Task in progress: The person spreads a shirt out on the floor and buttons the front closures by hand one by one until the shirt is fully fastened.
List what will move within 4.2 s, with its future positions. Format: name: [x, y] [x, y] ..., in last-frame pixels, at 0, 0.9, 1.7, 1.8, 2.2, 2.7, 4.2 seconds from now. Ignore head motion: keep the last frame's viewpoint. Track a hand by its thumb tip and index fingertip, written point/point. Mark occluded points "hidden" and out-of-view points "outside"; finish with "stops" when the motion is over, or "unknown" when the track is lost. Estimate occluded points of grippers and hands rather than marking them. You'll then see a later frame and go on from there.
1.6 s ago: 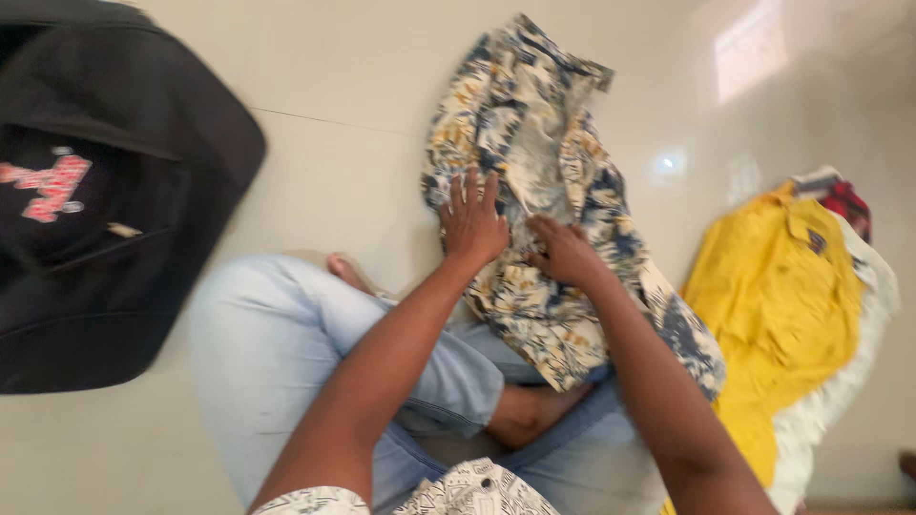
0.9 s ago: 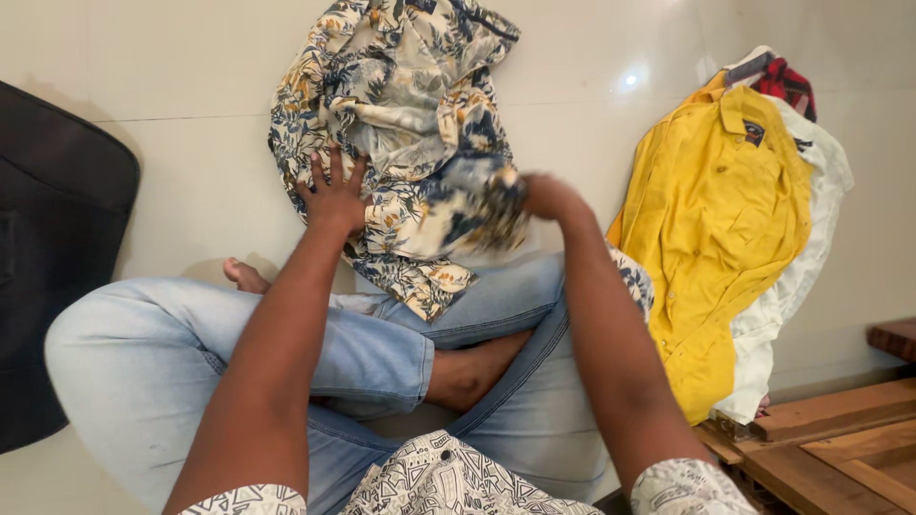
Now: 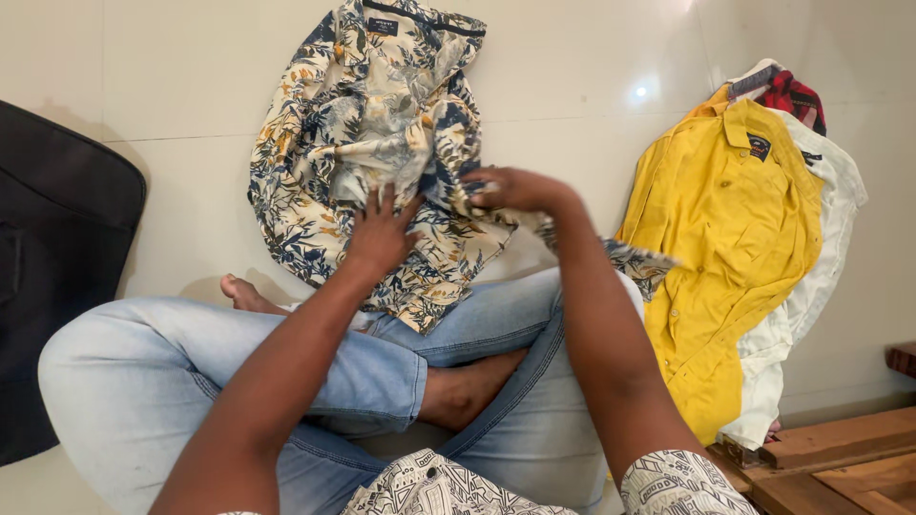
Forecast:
leaf-patterned cream and navy shirt: [384, 160] [409, 159] [377, 143] [387, 140] [383, 134] [371, 145] [380, 138]
left hand: [422, 233]/[420, 193] [357, 201]/[358, 193] [192, 90]/[172, 73] [283, 118]/[266, 96] [253, 175]/[234, 126] [232, 154]/[223, 99] [275, 155]/[241, 140]
right hand: [478, 198]/[468, 178] [494, 185]/[506, 143] [426, 245]/[413, 219] [425, 245]/[414, 219] [474, 199]/[471, 182] [422, 207]/[423, 185] [407, 230]/[420, 213]

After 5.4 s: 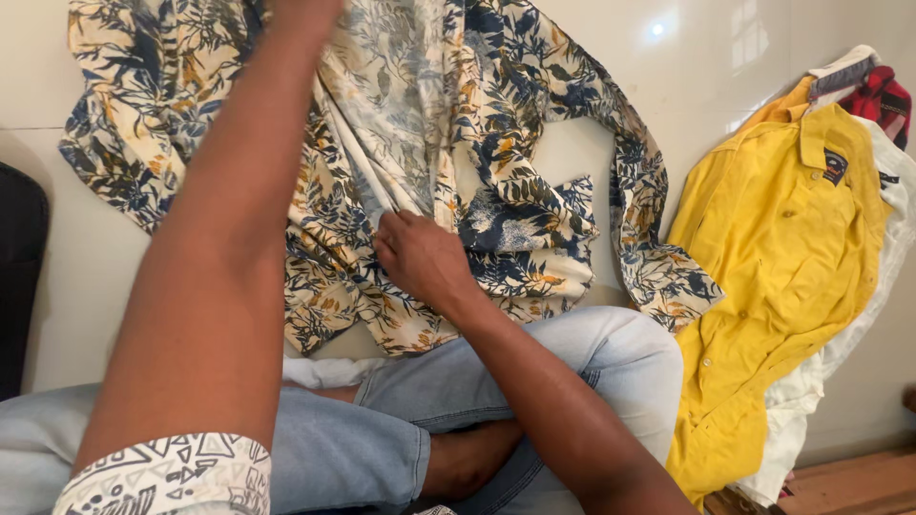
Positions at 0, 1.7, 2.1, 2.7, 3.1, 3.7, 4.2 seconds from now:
leaf-patterned cream and navy shirt: [394, 150] [371, 128] [359, 125] [355, 135] [363, 142] [369, 148] [381, 143]
right hand: [375, 247]/[385, 234] [386, 253]/[375, 222] [614, 193]/[624, 187] [694, 123]/[710, 117] [568, 177]/[574, 159] [455, 206]/[454, 159] [457, 179]/[489, 115]

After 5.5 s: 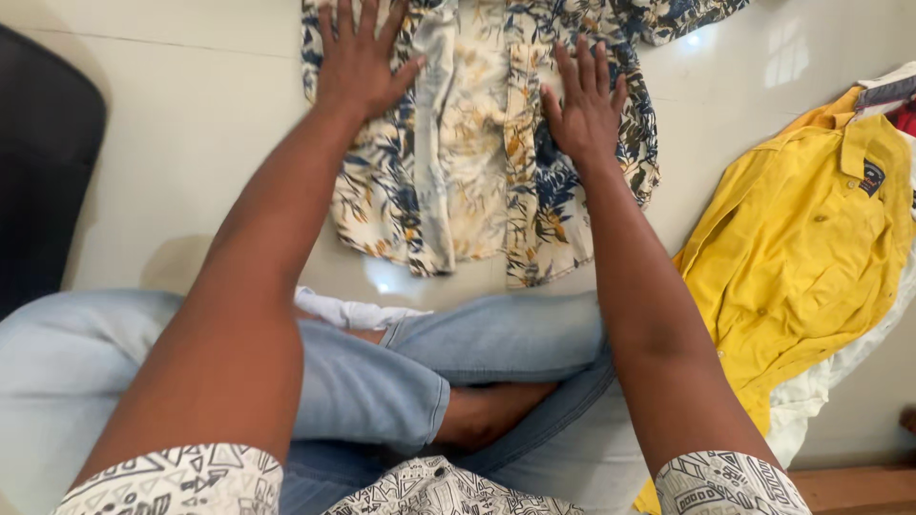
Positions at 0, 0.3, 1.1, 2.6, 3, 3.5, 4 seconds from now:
leaf-patterned cream and navy shirt: [479, 100] [477, 77] [477, 79] [482, 90] [478, 96] [483, 105] [478, 105]
left hand: [423, 58]/outside [421, 31]/outside [372, 150]/[353, 134] [450, 184]/[421, 108] [424, 169]/[368, 116] [427, 198]/[411, 186] [455, 210]/[451, 184]
right hand: [546, 86]/[562, 44] [551, 61]/[576, 22] [620, 174]/[629, 176] [491, 222]/[497, 195] [502, 216]/[513, 230] [503, 198]/[509, 215] [544, 173]/[546, 171]

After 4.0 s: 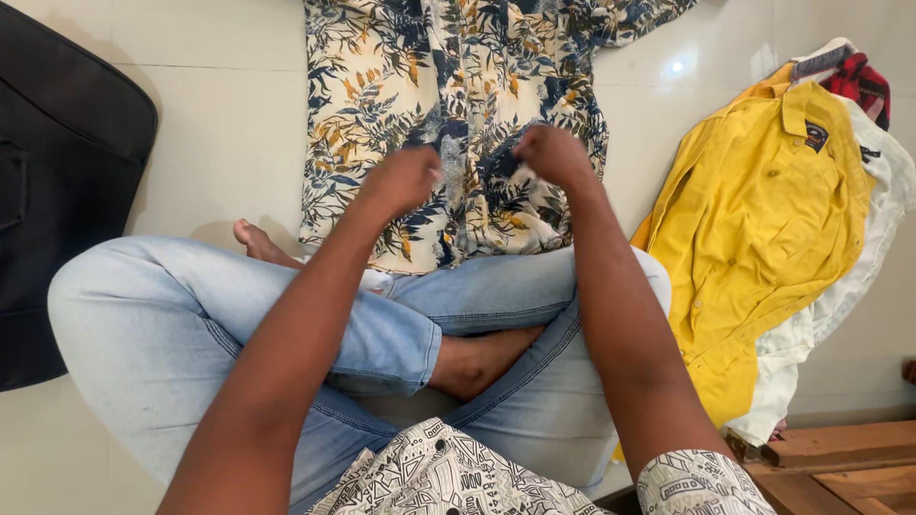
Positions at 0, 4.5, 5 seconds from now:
leaf-patterned cream and navy shirt: [455, 97] [493, 58] [468, 85]
right hand: [518, 154]/[522, 155] [525, 117]/[536, 89] [559, 61]/[586, 31]

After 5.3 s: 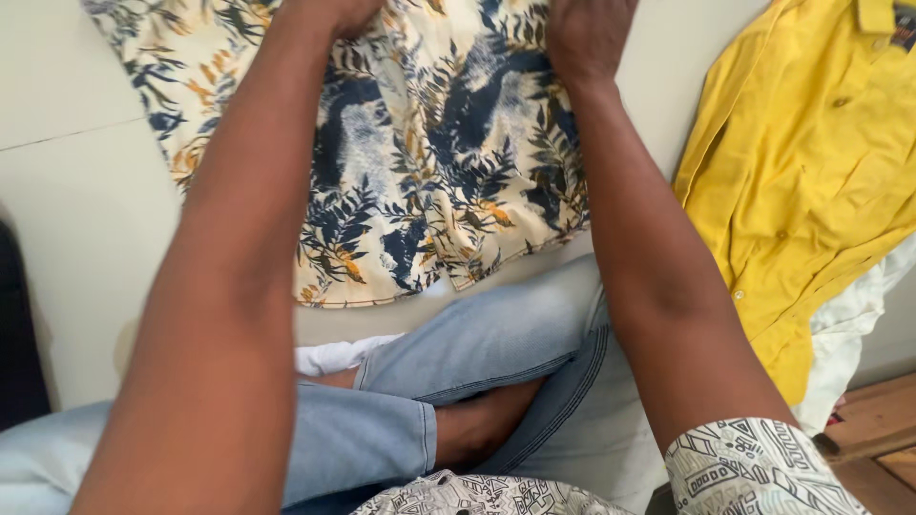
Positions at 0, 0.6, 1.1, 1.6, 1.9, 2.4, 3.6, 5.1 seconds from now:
leaf-patterned cream and navy shirt: [398, 83] [382, 97] [391, 98] [383, 132] [384, 134] [383, 142] [380, 152] [379, 148]

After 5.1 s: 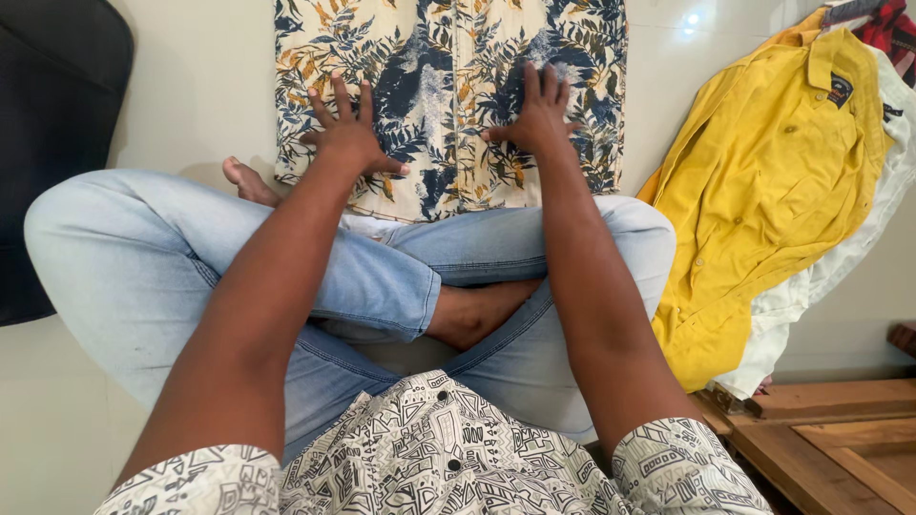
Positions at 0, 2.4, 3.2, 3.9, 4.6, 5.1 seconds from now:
leaf-patterned cream and navy shirt: [451, 83] [435, 21] [446, 3] [435, 34] [438, 25] [439, 22]
left hand: [406, 175]/[368, 80] outside [368, 150]/[340, 88] [426, 132]/[427, 121] [430, 133]/[433, 128] [438, 139]/[437, 130]
right hand: [483, 136]/[527, 62] [453, 97]/[471, 88] [492, 167]/[518, 157] [466, 140]/[479, 140] [458, 138]/[468, 116] [470, 136]/[458, 130]

